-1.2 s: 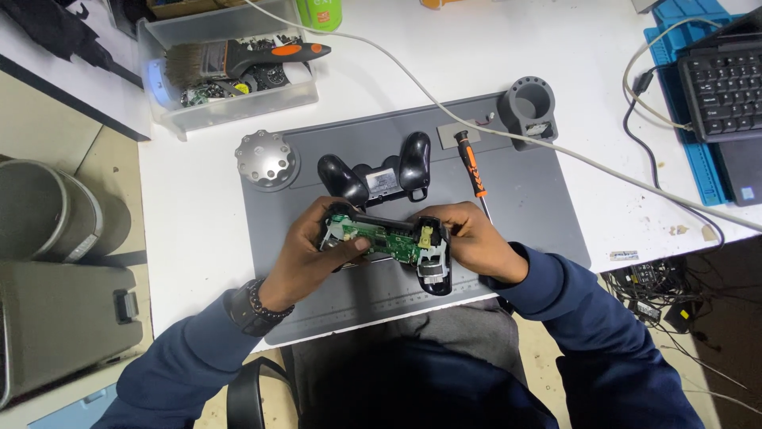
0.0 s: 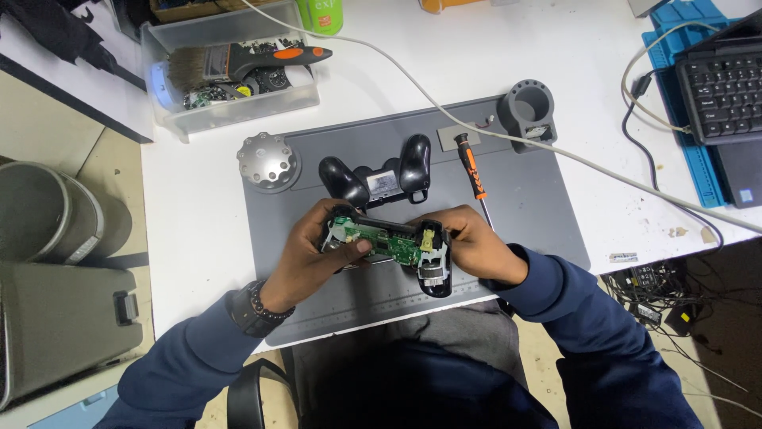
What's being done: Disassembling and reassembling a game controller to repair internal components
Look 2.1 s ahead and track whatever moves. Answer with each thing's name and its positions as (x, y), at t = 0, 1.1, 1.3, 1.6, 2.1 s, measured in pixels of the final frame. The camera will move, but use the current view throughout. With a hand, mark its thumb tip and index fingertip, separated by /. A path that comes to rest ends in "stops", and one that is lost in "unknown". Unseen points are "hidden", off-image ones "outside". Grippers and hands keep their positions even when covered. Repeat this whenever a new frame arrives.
left hand: (362, 240)/(355, 211) (366, 246)/(357, 216) (373, 253)/(365, 223) (368, 248)/(362, 220) (360, 244)/(353, 217)

